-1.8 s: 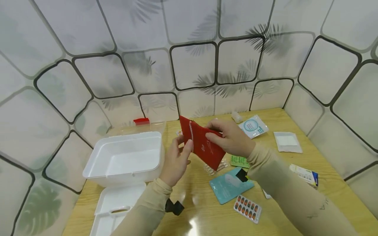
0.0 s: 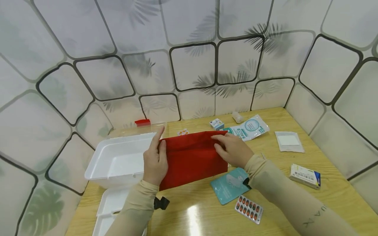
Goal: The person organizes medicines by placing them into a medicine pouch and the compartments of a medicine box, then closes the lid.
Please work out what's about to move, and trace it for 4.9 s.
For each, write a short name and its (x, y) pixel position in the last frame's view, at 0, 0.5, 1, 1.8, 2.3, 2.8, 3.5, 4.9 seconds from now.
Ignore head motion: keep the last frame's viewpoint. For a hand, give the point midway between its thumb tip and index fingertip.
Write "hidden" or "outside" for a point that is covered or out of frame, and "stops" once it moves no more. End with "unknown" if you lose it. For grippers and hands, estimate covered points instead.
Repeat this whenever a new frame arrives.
red zippered medicine pouch: (193, 158) (194, 147) (188, 139) (182, 136) (186, 137) (185, 137) stops
white and teal mask packet: (248, 129) (248, 129) (248, 129) (241, 133) (238, 132) (242, 133) (235, 135) (232, 142)
left hand: (168, 136) (173, 142) (168, 143) (162, 141) (167, 141) (166, 142) stops
right hand: (213, 142) (217, 141) (215, 137) (263, 127) (255, 118) (257, 120) (245, 120) (238, 142)

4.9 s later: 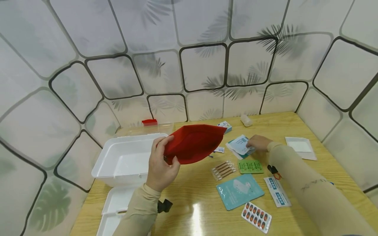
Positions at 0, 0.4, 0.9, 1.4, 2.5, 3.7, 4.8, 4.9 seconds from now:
red zippered medicine pouch: (194, 143) (195, 143) (197, 141) (196, 139) (203, 138) (185, 136) (198, 140) (199, 140)
white and teal mask packet: (240, 146) (244, 144) (249, 108) (213, 140) (191, 153) (173, 146) (185, 151) (187, 151)
white gauze pad packet: (301, 148) (301, 148) (301, 148) (301, 148) (301, 148) hidden (257, 144) (257, 143)
left hand: (175, 146) (175, 146) (177, 144) (183, 144) (182, 144) (162, 140) (175, 144) (176, 145)
right hand: (246, 146) (252, 144) (256, 109) (223, 137) (208, 150) unknown

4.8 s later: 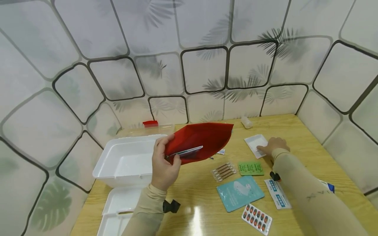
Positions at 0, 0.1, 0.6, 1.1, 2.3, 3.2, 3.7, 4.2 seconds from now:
red zippered medicine pouch: (199, 141) (200, 141) (202, 143) (205, 143) (207, 146) (199, 143) stops
white and teal mask packet: (186, 152) (188, 152) (189, 153) (192, 153) (199, 156) (190, 151) stops
white gauze pad packet: (258, 146) (257, 145) (258, 142) (259, 117) (211, 149) (206, 144) stops
left hand: (177, 145) (177, 145) (179, 146) (181, 145) (187, 148) (176, 144) (173, 144) (173, 144)
right hand: (263, 145) (263, 146) (265, 142) (264, 117) (217, 147) (222, 142) (237, 165) (235, 188)

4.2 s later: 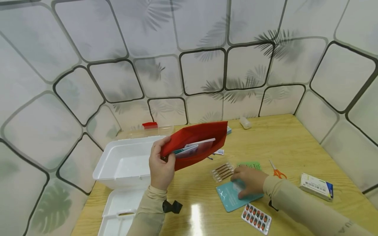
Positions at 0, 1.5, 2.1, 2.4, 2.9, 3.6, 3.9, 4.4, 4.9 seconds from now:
red zippered medicine pouch: (196, 144) (196, 145) (205, 151) (205, 153) (207, 152) (209, 151) (204, 151) (185, 141) (179, 137)
white and teal mask packet: (186, 151) (188, 153) (196, 156) (199, 157) (202, 159) (205, 161) (200, 158) (178, 149) (171, 146)
white gauze pad packet: (202, 144) (204, 146) (212, 152) (215, 152) (219, 154) (217, 154) (216, 153) (195, 140) (189, 136)
teal flat sachet: (239, 193) (239, 149) (223, 138) (215, 143) (214, 150) (205, 144) (202, 141) (195, 136) (191, 131)
left hand: (172, 144) (174, 146) (184, 149) (186, 149) (188, 150) (192, 151) (185, 149) (161, 143) (154, 141)
right hand: (234, 188) (246, 145) (230, 136) (223, 142) (220, 147) (213, 157) (216, 149) (247, 135) (235, 146)

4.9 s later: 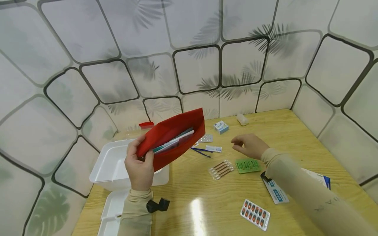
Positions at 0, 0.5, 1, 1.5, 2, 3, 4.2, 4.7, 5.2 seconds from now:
red zippered medicine pouch: (174, 138) (174, 139) (175, 141) (179, 142) (188, 145) (199, 153) (202, 155) (199, 155) (171, 139)
white and teal mask packet: (165, 146) (166, 147) (168, 149) (171, 150) (179, 153) (190, 161) (195, 163) (192, 161) (163, 146)
white gauze pad packet: (184, 136) (184, 137) (186, 140) (189, 140) (197, 144) hidden hidden hidden (180, 134)
teal flat sachet: (184, 132) (184, 134) (186, 136) (189, 136) (197, 141) hidden hidden hidden hidden
pack of cotton swabs: (221, 169) (221, 169) (220, 171) (220, 164) (233, 123) (201, 160) (200, 168) hidden hidden
left hand: (148, 142) (148, 143) (151, 144) (154, 144) (163, 146) (179, 153) (184, 155) (178, 153) (146, 143)
right hand: (232, 144) (218, 153) (223, 167) (221, 162) (234, 125) (212, 157) (207, 170) (202, 169) (216, 136)

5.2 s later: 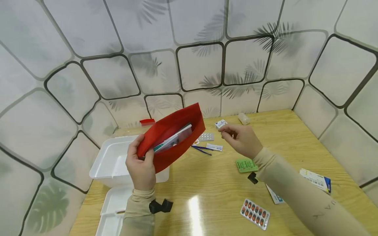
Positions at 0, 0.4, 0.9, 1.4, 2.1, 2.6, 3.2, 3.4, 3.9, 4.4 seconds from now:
red zippered medicine pouch: (173, 136) (171, 136) (172, 136) (171, 135) (179, 138) (184, 140) (185, 141) (185, 142) (200, 151) (203, 155)
white and teal mask packet: (165, 144) (163, 144) (164, 143) (164, 142) (173, 144) (176, 147) (179, 148) (179, 148) (193, 156) (197, 159)
white gauze pad packet: (183, 132) (181, 131) (182, 131) (181, 130) (190, 134) (194, 136) (197, 137) (196, 138) (211, 150) (216, 155)
blister pack of orange-yellow pills: (196, 142) (196, 142) (187, 151) (180, 158) (213, 178) (217, 177) (227, 164) (242, 142) (232, 149) hidden
left hand: (149, 140) (146, 140) (146, 139) (145, 139) (155, 140) (159, 142) (162, 143) (162, 143) (178, 147) (183, 150)
right hand: (219, 134) (205, 146) (188, 152) (183, 168) (223, 185) (226, 176) (232, 161) (245, 143) (230, 137) (225, 139)

